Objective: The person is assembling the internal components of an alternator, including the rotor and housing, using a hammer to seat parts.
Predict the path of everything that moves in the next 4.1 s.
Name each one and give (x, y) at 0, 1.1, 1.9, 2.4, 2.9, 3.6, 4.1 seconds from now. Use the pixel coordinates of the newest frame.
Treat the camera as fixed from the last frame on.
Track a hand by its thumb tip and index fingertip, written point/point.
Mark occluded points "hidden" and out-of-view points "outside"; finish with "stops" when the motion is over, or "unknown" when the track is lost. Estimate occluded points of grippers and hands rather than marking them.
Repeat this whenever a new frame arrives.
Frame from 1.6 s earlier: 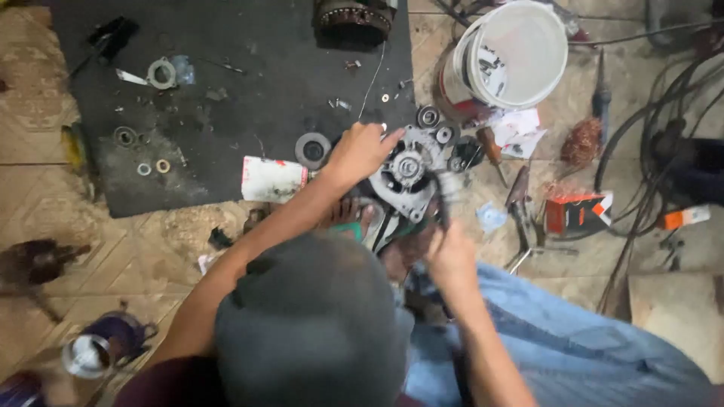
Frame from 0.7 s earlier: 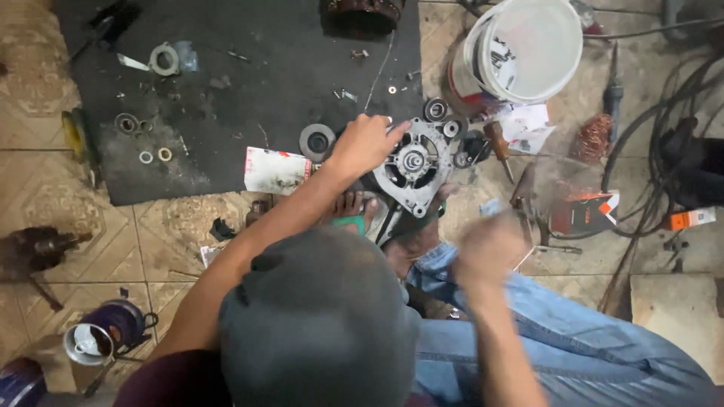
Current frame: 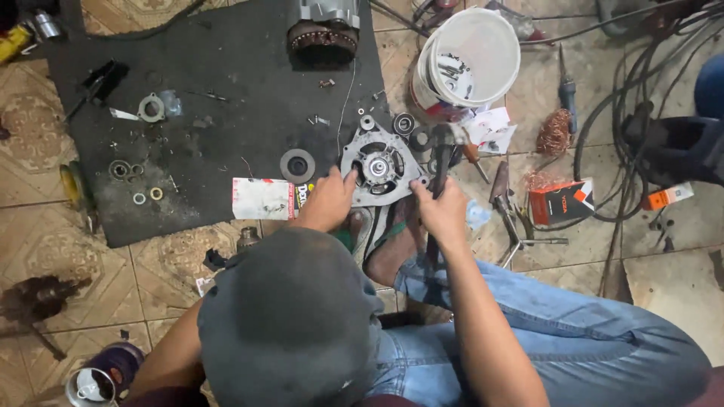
silver alternator housing with rotor: (379, 167) (378, 183) (379, 189) (376, 182) (378, 177) (391, 197) (384, 190)
claw hammer: (438, 187) (427, 217) (519, 178) (442, 216) (431, 188) (443, 168) (475, 190)
left hand: (354, 173)/(337, 182) (356, 144)/(344, 156) (360, 149)/(346, 163) (352, 148)/(340, 159) (352, 176)/(337, 180) (383, 158)/(377, 167) (387, 138)/(360, 161)
right hand: (415, 185)/(430, 193) (425, 228)/(427, 204) (486, 205)/(494, 193) (426, 213)/(433, 224) (407, 192)/(425, 190) (417, 176)/(427, 165) (462, 193)/(469, 211)

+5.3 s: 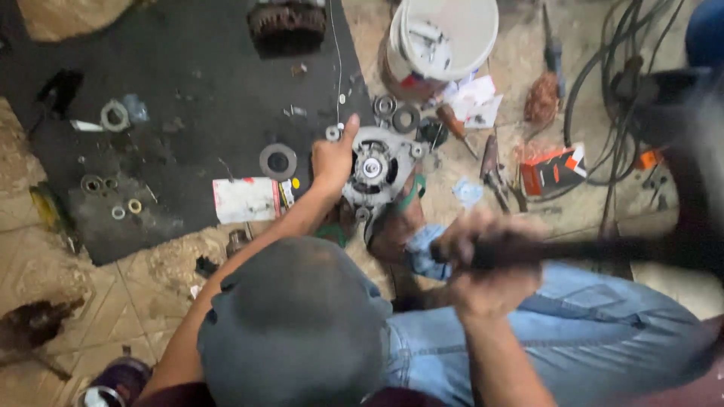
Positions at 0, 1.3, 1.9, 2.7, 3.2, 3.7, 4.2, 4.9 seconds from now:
silver alternator housing with rotor: (373, 168) (370, 172) (374, 176) (371, 173) (373, 181) (376, 177) (369, 179) (368, 182)
claw hammer: (600, 251) (550, 206) (413, 210) (519, 230) (419, 217) (415, 207) (413, 209) (555, 252)
left hand: (358, 120)/(342, 153) (360, 124)/(342, 155) (361, 129)/(345, 159) (356, 126)/(343, 158) (362, 136)/(347, 165) (363, 133)/(349, 164) (356, 134)/(342, 164) (354, 137)/(338, 164)
right hand: (467, 276)/(501, 228) (485, 236)/(475, 232) (410, 228)/(409, 237) (485, 245)/(471, 240) (413, 241)/(410, 245) (411, 229)/(416, 241) (412, 227)/(416, 236) (484, 258)/(469, 252)

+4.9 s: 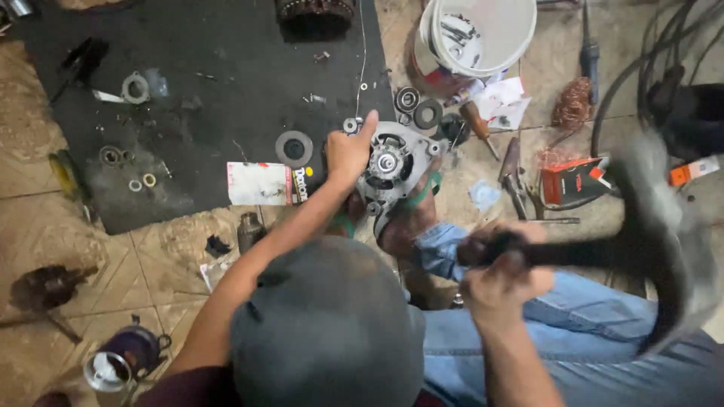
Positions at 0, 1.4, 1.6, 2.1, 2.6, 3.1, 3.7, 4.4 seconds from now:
claw hammer: (588, 251) (537, 195) (431, 189) (435, 198) (438, 196) (430, 186) (473, 179) (425, 195)
right hand: (510, 250)/(494, 243) (484, 227)/(476, 220) (424, 210)/(434, 230) (430, 214)/(435, 226) (426, 204)/(434, 224) (427, 205)/(434, 223) (456, 209)/(455, 209) (420, 215)/(424, 236)

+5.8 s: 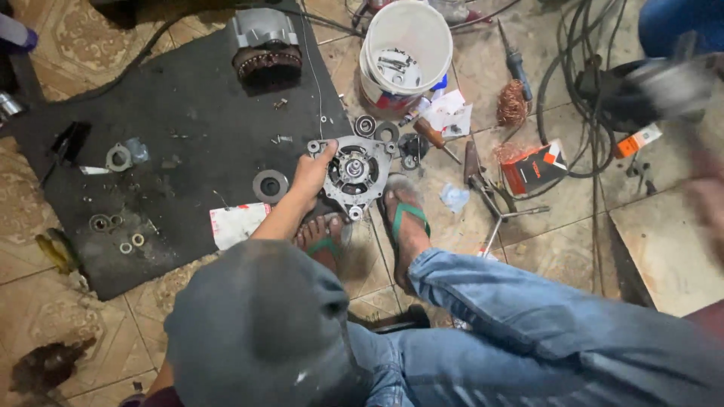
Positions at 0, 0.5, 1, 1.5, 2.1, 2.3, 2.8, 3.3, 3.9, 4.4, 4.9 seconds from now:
silver alternator housing with rotor: (355, 172) (342, 155) (341, 149) (340, 146) (333, 131) (332, 129) (331, 132) (332, 139) (332, 139) (330, 136) (329, 129)
claw hammer: (692, 130) (474, 227) (465, 221) (437, 196) stops
left hand: (332, 148)/(333, 167) (315, 143)/(326, 157) (339, 151)/(303, 152) (358, 156)/(300, 143) (313, 134)/(310, 138) (312, 136)/(312, 143) (342, 182)/(345, 177) (344, 184)/(344, 183) (335, 183)/(338, 182) (334, 179)/(340, 177) (331, 168)/(340, 170)
right hand: (652, 195)/(660, 203) (479, 241)/(501, 246) (472, 233)/(485, 225) (376, 164)/(359, 135) (339, 128)/(340, 101) (337, 125)/(336, 98) (337, 130)/(339, 102) (346, 143)/(348, 114) (345, 140)/(345, 111) (341, 136)/(344, 106) (335, 124)/(340, 99)

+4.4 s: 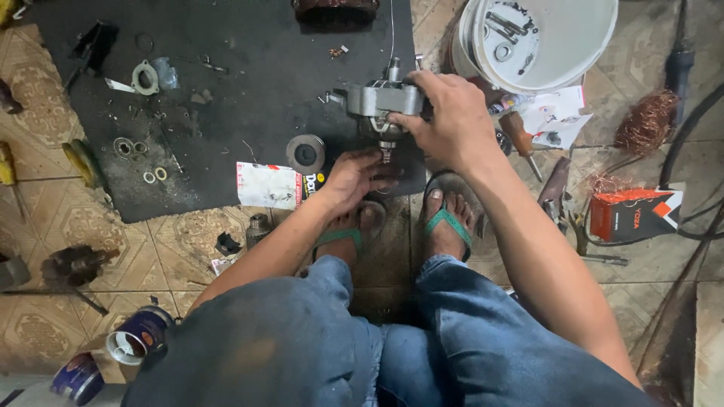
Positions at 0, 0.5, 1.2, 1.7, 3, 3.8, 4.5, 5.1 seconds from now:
silver alternator housing with rotor: (385, 106) (386, 99) (386, 86) (386, 86) (370, 149) (379, 139) stops
left hand: (377, 156)/(384, 154) (377, 145)/(387, 148) (372, 135)/(387, 143) (373, 135)/(389, 145) (333, 164)/(343, 178) (373, 154)/(377, 130) (371, 156)/(376, 134) (368, 157)/(372, 134)
right hand: (398, 119)/(414, 77) (394, 103)/(410, 68) (396, 79)/(410, 34) (396, 82)/(408, 32) (417, 142)/(420, 148) (430, 137)/(427, 149) stops

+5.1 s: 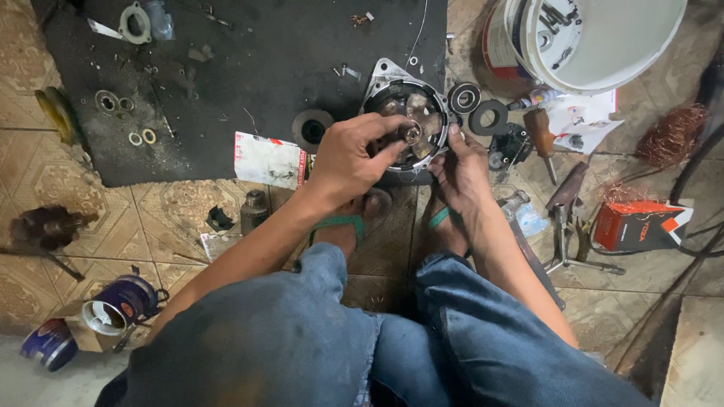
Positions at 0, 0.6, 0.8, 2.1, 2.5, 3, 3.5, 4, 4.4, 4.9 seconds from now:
silver alternator housing with rotor: (407, 121) (391, 129) (387, 127) (383, 134) (370, 128) (368, 126) (368, 119) stops
left hand: (401, 144)/(409, 118) (357, 162)/(361, 149) (340, 147)/(349, 133) (360, 174)/(366, 110) (324, 134)/(360, 94) (319, 143)/(331, 94) (273, 167)/(274, 125) (366, 203)/(346, 192) (366, 206)/(345, 194) (366, 211)/(345, 204)
right hand: (457, 123)/(448, 134) (436, 129)/(435, 130) (428, 133)/(433, 129) (486, 213)/(498, 207) (586, 240)/(598, 183) (573, 253)/(594, 213) (566, 263)/(581, 225) (717, 137)/(709, 97) (657, 20)/outside (599, 34)/(588, 30)

